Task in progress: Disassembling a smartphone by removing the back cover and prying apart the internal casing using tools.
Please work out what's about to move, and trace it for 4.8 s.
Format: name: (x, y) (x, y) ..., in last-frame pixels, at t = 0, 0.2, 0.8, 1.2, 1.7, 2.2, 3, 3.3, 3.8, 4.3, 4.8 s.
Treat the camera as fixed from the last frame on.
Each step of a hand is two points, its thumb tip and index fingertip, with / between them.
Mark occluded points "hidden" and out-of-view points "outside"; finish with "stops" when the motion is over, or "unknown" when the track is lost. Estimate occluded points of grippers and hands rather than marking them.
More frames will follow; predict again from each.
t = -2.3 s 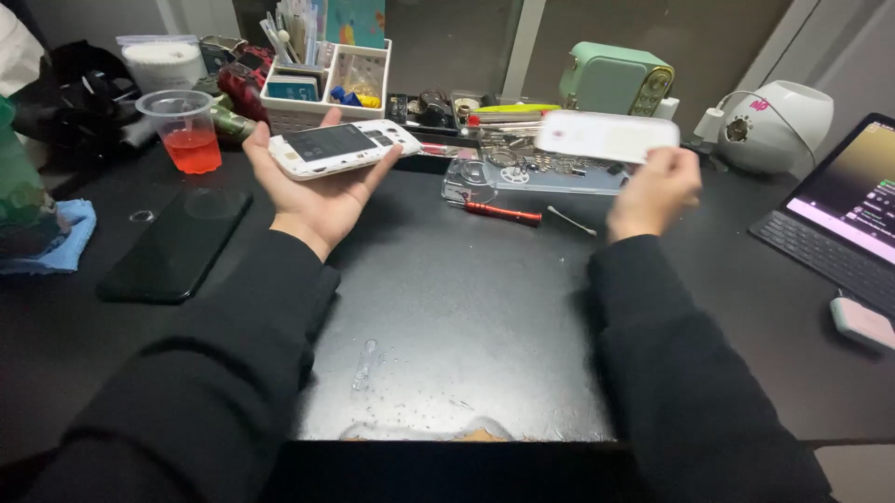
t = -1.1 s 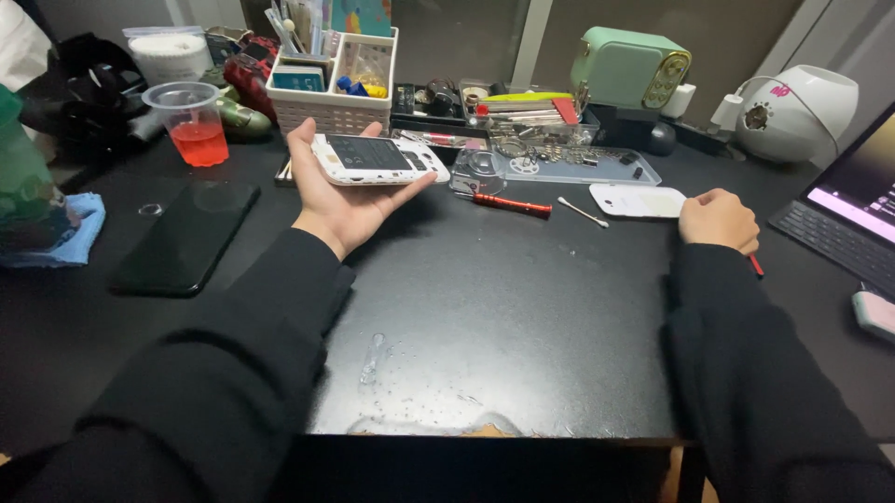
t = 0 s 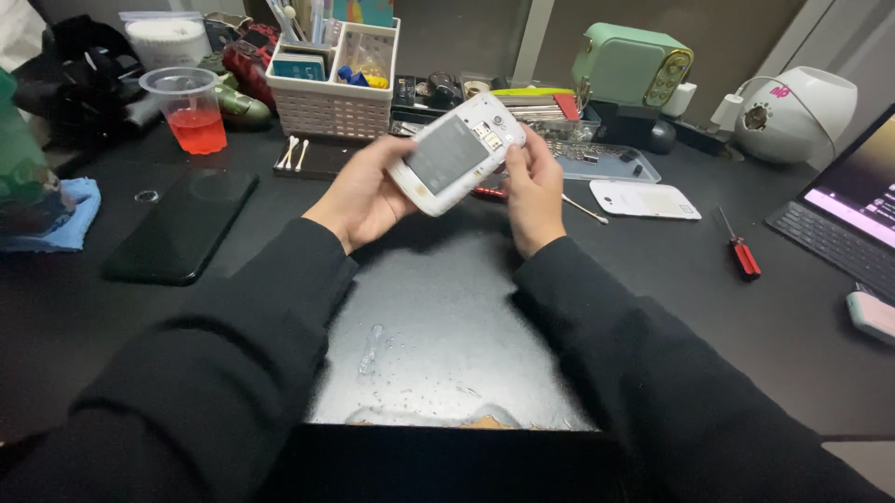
white smartphone body: (456, 154) (457, 174) (452, 162) (454, 166) (455, 170) (453, 167) (456, 174) (448, 166) (460, 198) (457, 207) (457, 222)
red metal precision screwdriver: (491, 193) (491, 193) (518, 182) (579, 119) (563, 110) (573, 113) (553, 120) (554, 112) (574, 133) (565, 118) (543, 137)
black phone battery: (446, 155) (451, 186) (445, 178) (445, 181) (448, 184) (445, 181) (450, 188) (443, 180) (452, 205) (449, 211) (449, 224)
left hand: (413, 143)/(430, 138) (456, 188)/(456, 159) (452, 178)/(446, 146) (456, 173)/(449, 149) (459, 172)/(453, 153) (446, 165)/(452, 153) (453, 177)/(448, 161) (446, 168)/(440, 155) (459, 186)/(464, 179) (460, 189)/(462, 187) (459, 203)/(462, 202)
right hand: (512, 146)/(510, 122) (509, 141)/(504, 120) (511, 185)/(520, 181) (598, 102)/(602, 101) (590, 93)/(585, 93) (605, 96)/(597, 100) (564, 102)/(599, 96) (567, 104)/(584, 93) (554, 118)/(609, 67) (554, 114)/(583, 71) (530, 141)/(547, 91)

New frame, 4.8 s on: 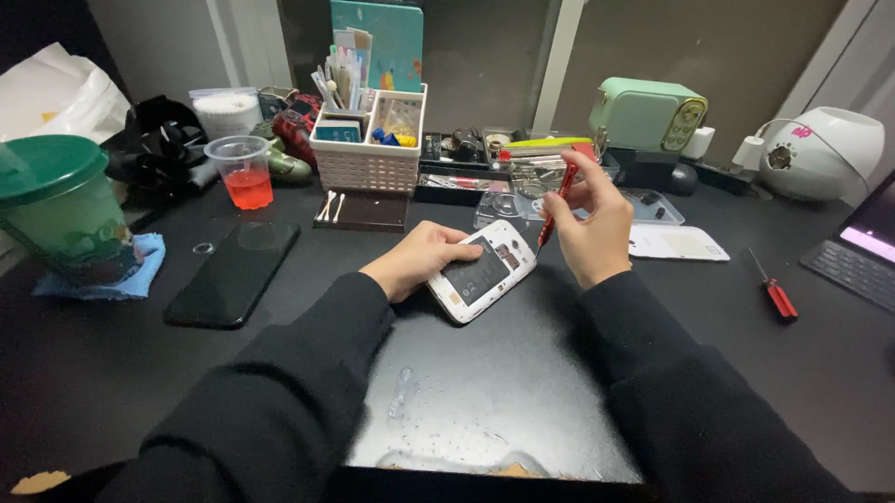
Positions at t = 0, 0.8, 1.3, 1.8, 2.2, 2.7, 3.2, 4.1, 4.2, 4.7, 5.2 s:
white smartphone body: (482, 271) (464, 264) (467, 246) (466, 242) (462, 237) (460, 233) (459, 248) (463, 266) (463, 266) (465, 264) (466, 258)
red metal precision screwdriver: (557, 204) (546, 204) (550, 191) (549, 189) (553, 195) (546, 200) (519, 206) (528, 224) (527, 225) (531, 225) (587, 212)
black phone battery: (475, 272) (454, 266) (457, 251) (457, 248) (452, 244) (453, 241) (455, 251) (457, 266) stops
left hand: (484, 253)/(487, 251) (468, 253)/(460, 246) (465, 231)/(457, 224) (465, 228)/(455, 221) (456, 219)/(452, 217) (452, 215)/(452, 215) (458, 227)/(453, 223) (463, 241)/(462, 242) (463, 239)/(462, 242) (465, 240)/(466, 242) (460, 236)/(461, 234)
right hand: (549, 195)/(564, 150) (528, 208)/(552, 159) (530, 189)/(575, 154) (540, 181)/(574, 163) (554, 180)/(580, 154) (547, 186)/(571, 166) (500, 210)/(520, 167) (510, 237)/(546, 183) (508, 236)/(550, 183) (518, 226)/(559, 182) (593, 165)/(603, 152)

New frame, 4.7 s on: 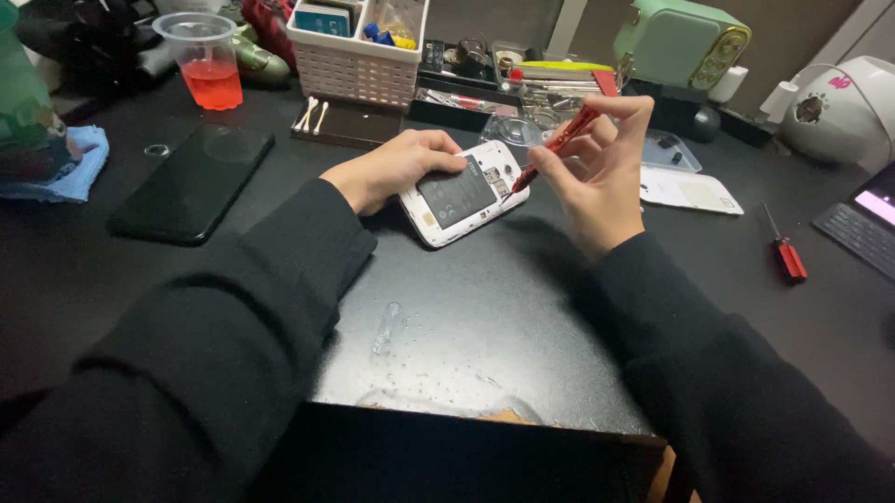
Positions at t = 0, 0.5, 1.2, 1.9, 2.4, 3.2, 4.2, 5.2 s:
white smartphone body: (464, 193) (466, 186) (465, 165) (459, 138) (452, 150) (447, 144) (467, 168) (451, 180)
red metal precision screwdriver: (551, 149) (619, 139) (624, 121) (630, 98) (501, 192) (477, 216) (525, 135) (475, 115)
black phone battery: (456, 193) (456, 189) (455, 172) (456, 149) (452, 157) (451, 147) (469, 167) (475, 167)
left hand: (468, 165)/(468, 168) (463, 159)/(463, 157) (455, 140)/(460, 137) (430, 130)/(431, 121) (431, 140)/(430, 128) (424, 122)/(422, 122) (459, 136)/(451, 142) (463, 144)/(456, 146)
right hand: (535, 149)/(593, 98) (638, 77)/(653, 62) (654, 47)/(632, 62) (622, 53)/(574, 98) (504, 165)/(488, 204) (456, 221)/(474, 232) (457, 190)/(506, 164) (468, 189)/(463, 167)

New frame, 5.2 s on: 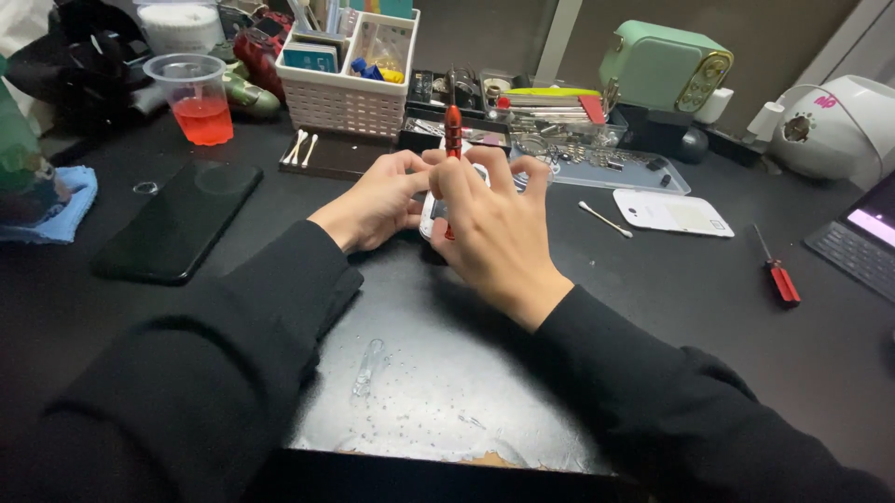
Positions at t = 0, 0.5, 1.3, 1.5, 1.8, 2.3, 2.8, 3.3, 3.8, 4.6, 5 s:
white smartphone body: (436, 207) (455, 200) (464, 210) (464, 213) (465, 212) (464, 211) (465, 193) (461, 193) (460, 194) (452, 192) (453, 191)
red metal precision screwdriver: (453, 147) (485, 124) (669, 178) (671, 187) (653, 189) (660, 184) (651, 170) (574, 151) (565, 158) (536, 169) (519, 179)
black phone battery: (458, 199) (467, 201) (631, 177) (630, 185) (608, 199) (598, 203) (596, 217) stops
left hand: (446, 173)/(440, 174) (450, 174)/(439, 179) (456, 187)/(441, 187) (456, 190)/(443, 189) (456, 188)/(442, 189) (454, 188)/(441, 189) (452, 182)/(448, 173) (446, 181)/(456, 168) (449, 189)/(455, 172) (436, 197)/(443, 168) (438, 196)/(442, 157)
right hand: (450, 218)/(441, 198) (488, 191)/(478, 185) (643, 183)/(675, 168) (637, 192)/(668, 180) (616, 204)/(652, 189) (602, 205)/(649, 184) (580, 197)/(631, 179) (569, 152)/(539, 136) (549, 144)/(544, 140) (519, 161)/(515, 154) (499, 176)/(484, 172)

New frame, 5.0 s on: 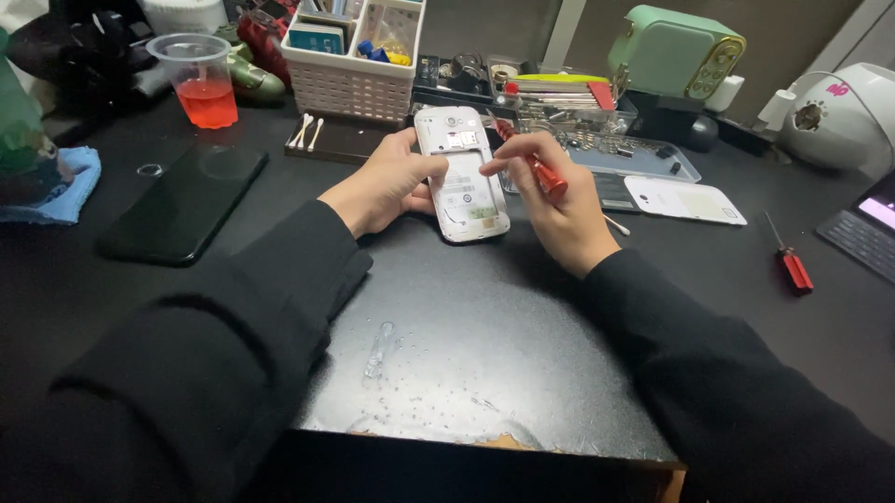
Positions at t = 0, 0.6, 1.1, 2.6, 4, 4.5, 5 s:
white smartphone body: (461, 175) (467, 170) (494, 164) (509, 175) (477, 139) (467, 130) (464, 132)
red metal precision screwdriver: (531, 159) (560, 146) (591, 119) (594, 123) (580, 126) (575, 130) (522, 222)
left hand: (446, 179)/(450, 140) (463, 153)/(462, 124) (494, 140)/(493, 114) (468, 132)/(511, 139) (435, 109)/(451, 132) (427, 105)/(441, 130) (419, 102)/(440, 132)
right hand: (511, 156)/(496, 152) (558, 140)/(524, 136) (585, 135)/(571, 95) (579, 141)/(586, 100) (571, 135)/(566, 101) (568, 135)/(557, 111) (492, 204)/(483, 185)

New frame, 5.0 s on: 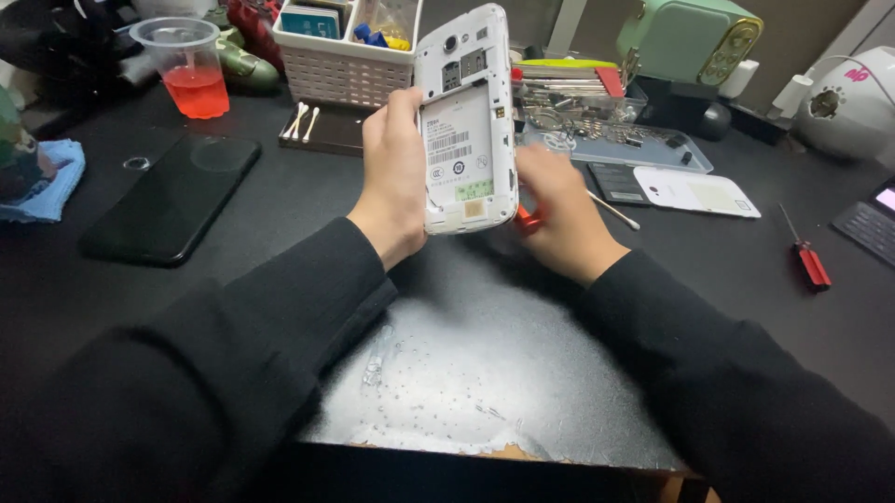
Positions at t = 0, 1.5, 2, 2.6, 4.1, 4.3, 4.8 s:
white smartphone body: (466, 123) (486, 171) (476, 179) (490, 165) (512, 181) (517, 183) (517, 190)
red metal precision screwdriver: (527, 219) hidden hidden (421, 231) stops
left hand: (418, 91)/(440, 124) (454, 117)/(467, 152) (453, 126)/(473, 152) (478, 118)/(492, 125) (481, 134)/(486, 148) (479, 142)/(488, 150) (488, 151)/(479, 168)
right hand: (496, 200)/(486, 180) (536, 141)/(537, 120) (522, 164)/(531, 135) (531, 143)/(515, 133) (535, 142)/(528, 136) (537, 139)/(527, 127) (529, 145)/(518, 129)

